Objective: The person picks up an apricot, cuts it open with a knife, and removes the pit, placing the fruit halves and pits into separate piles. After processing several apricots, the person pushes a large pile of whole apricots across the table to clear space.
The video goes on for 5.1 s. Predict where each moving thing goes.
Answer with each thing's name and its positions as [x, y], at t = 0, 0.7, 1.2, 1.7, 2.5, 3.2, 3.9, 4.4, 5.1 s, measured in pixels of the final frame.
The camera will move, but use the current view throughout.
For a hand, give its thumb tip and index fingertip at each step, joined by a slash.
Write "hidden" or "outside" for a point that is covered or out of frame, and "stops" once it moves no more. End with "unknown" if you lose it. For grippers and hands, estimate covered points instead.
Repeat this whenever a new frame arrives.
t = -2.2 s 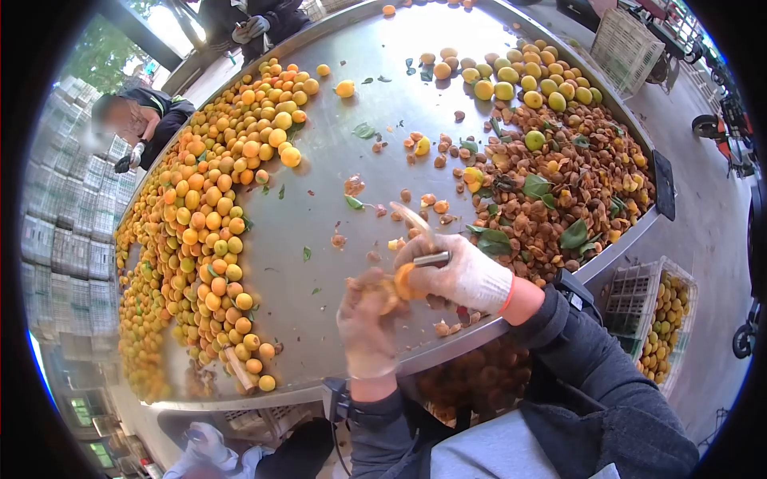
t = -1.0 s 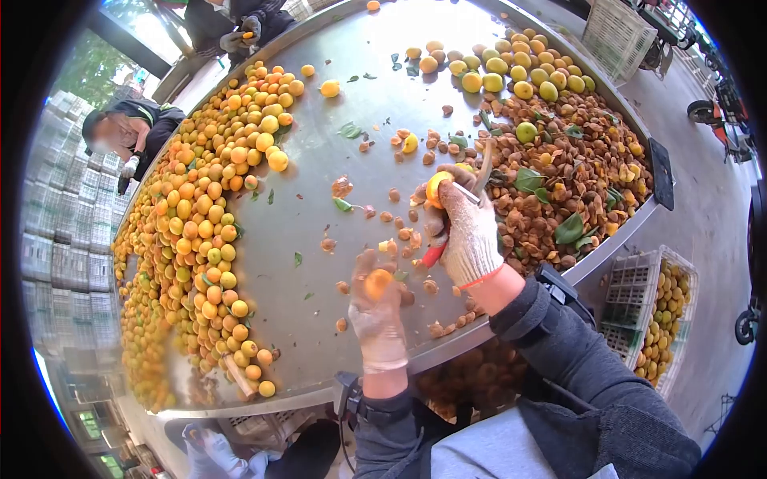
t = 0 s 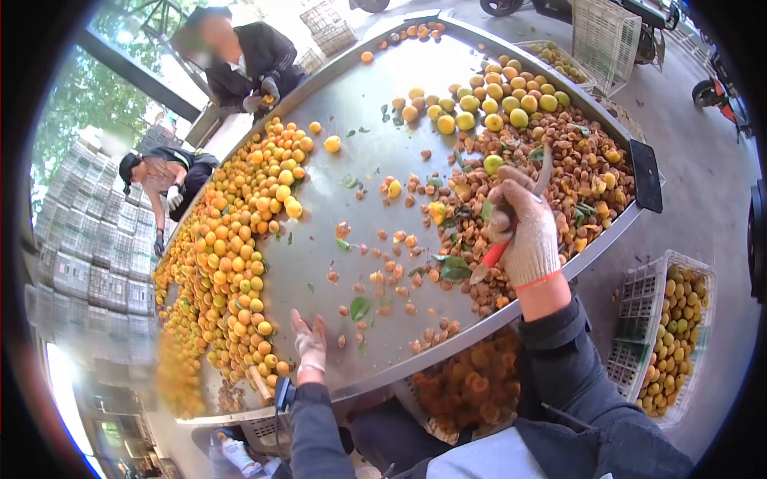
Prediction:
red-handled curved knife: [523, 210] [538, 169] [540, 169] [466, 188] [388, 286] [234, 404] [228, 396] [228, 387] [231, 382]
wooden stick: [259, 383] [259, 383] [259, 383] [259, 383] [259, 383] [252, 378] [226, 305] [262, 306] [260, 279]
pile of whole apricots: [228, 245] [228, 245] [228, 245] [228, 245] [228, 245] [228, 245] [225, 282] [221, 288] [221, 293]
left hand: [326, 319]/[302, 307] [461, 277]/[430, 235] [543, 270]/[511, 243] [407, 319]/[402, 297] [415, 322]/[413, 302] [249, 398]/[244, 390] [238, 393]/[241, 383] [239, 386]/[242, 375] [242, 382]/[245, 373]
right hand: [507, 184]/[500, 172] [522, 149]/[512, 141] [527, 147]/[521, 136] [442, 181]/[435, 172] [374, 280]/[373, 274] [247, 396]/[250, 383] [226, 308]/[223, 300] [239, 312]/[244, 305] [241, 286]/[247, 280]

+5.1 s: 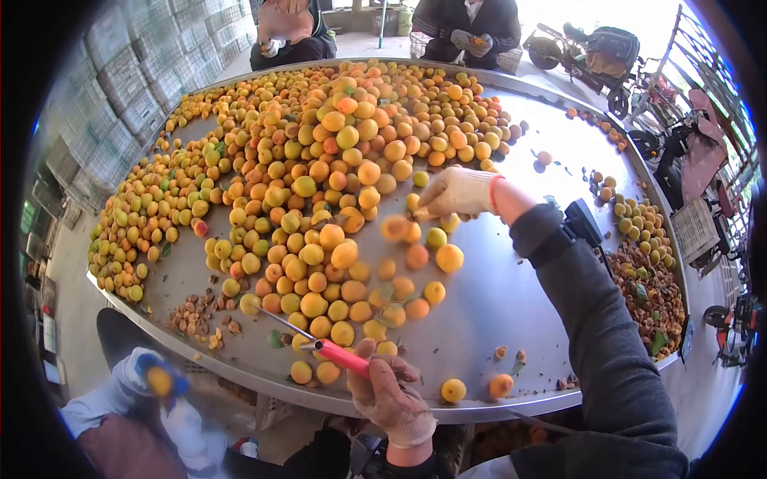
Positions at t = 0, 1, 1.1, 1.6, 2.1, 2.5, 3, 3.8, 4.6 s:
red-handled curved knife: [319, 345] [354, 322] [356, 321] [381, 351] [592, 369] [684, 366] [651, 341] [605, 360] [601, 360]
wooden stick: [421, 213] [450, 127] [437, 135] [432, 232] [339, 288] stops
apricot: hidden hidden hidden hidden [554, 415] [531, 393] [618, 360] [601, 343] [607, 347]
pile of whole apricots: [306, 180] [306, 180] [305, 183] [356, 158] stops
left hand: [371, 361]/[364, 342] [402, 339]/[395, 321] [400, 339]/[393, 321] [425, 369]/[426, 344] [571, 404]/[569, 385] [532, 388]/[518, 378] [621, 367]/[610, 339] [597, 353]/[586, 329] [604, 357]/[591, 331]
right hand: [428, 207]/[427, 204] [460, 133]/[457, 128] [445, 137]/[445, 132] [453, 242]/[439, 234] [583, 393]/[569, 389] [685, 375]/[677, 362] [656, 350]/[642, 347] [603, 367]/[604, 355] [601, 366]/[602, 356]

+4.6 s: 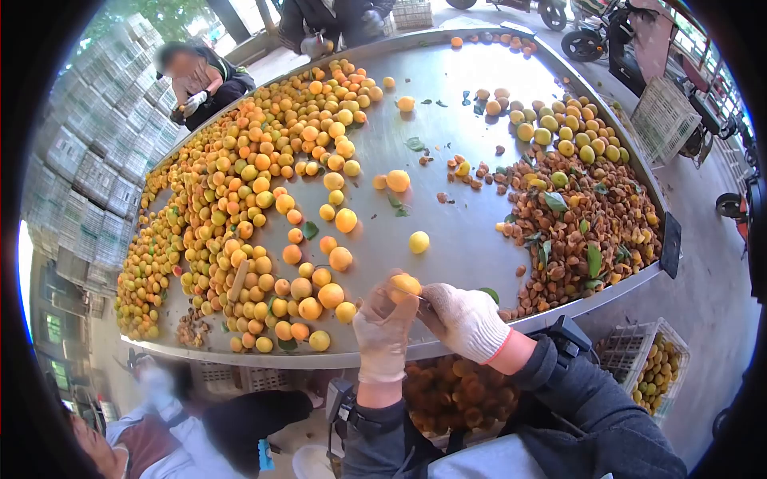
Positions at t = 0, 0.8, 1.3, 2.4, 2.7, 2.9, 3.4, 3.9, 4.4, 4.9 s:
red-handled curved knife: [423, 302] [456, 272] [505, 252] [482, 246] [471, 230] [493, 223] [542, 223] [568, 225] [568, 215] [472, 251]
apricot: [404, 287] [447, 299] [415, 298] [429, 286] [427, 294] [421, 287] [406, 298] [438, 320] hidden hidden
left hand: [418, 299]/[398, 271] [448, 305]/[436, 269] [397, 292]/[412, 276] [420, 282]/[423, 270] [407, 282]/[424, 270] [416, 288]/[416, 272] [422, 298]/[411, 281] [456, 317]/[444, 295] [436, 314]/[428, 293] [395, 278]/[400, 259]
right hand: [422, 309]/[427, 298] [445, 299]/[439, 278] [478, 267]/[471, 262] [446, 240]/[444, 230] [444, 227]/[444, 218] [465, 220]/[465, 210] [513, 219]/[514, 210] [545, 221]/[542, 210] [547, 210]/[541, 201] [460, 259]/[453, 248]

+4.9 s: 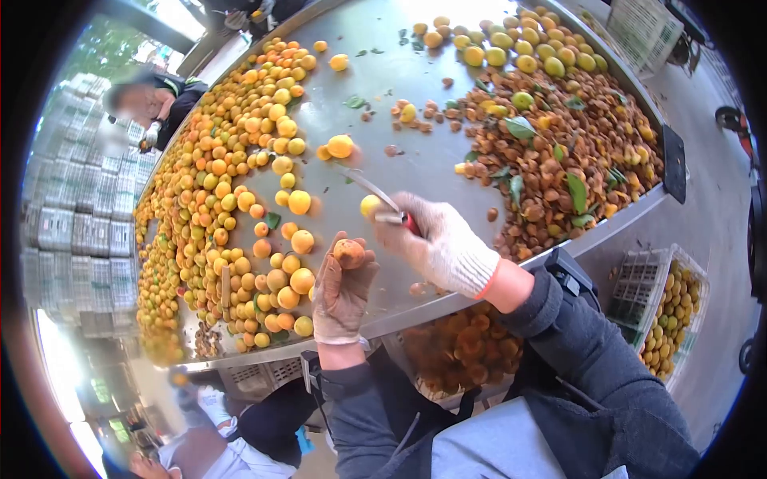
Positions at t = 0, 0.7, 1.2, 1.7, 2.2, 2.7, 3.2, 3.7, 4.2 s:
red-handled curved knife: [400, 217] [367, 275] [365, 281] [369, 270] [366, 284] [356, 250] [385, 253] [408, 217] [404, 200]
apricot: [349, 253] [314, 268] [313, 266] [337, 265] [335, 277] [352, 265] [324, 277] [381, 266] [381, 280]
left hand: [334, 261]/[342, 236] [299, 281]/[306, 244] [306, 279]/[304, 247] [344, 275]/[317, 248] [345, 287]/[321, 252] [355, 274]/[331, 248] [293, 277]/[316, 250] [360, 261]/[377, 245] [360, 268]/[381, 256]
right hand: [385, 231]/[379, 218] [360, 291]/[359, 276] [357, 294]/[355, 279] [370, 279]/[360, 267] [361, 305]/[359, 305] [339, 268]/[340, 247] [374, 289]/[373, 287] [367, 220]/[356, 209] [377, 206]/[374, 191]

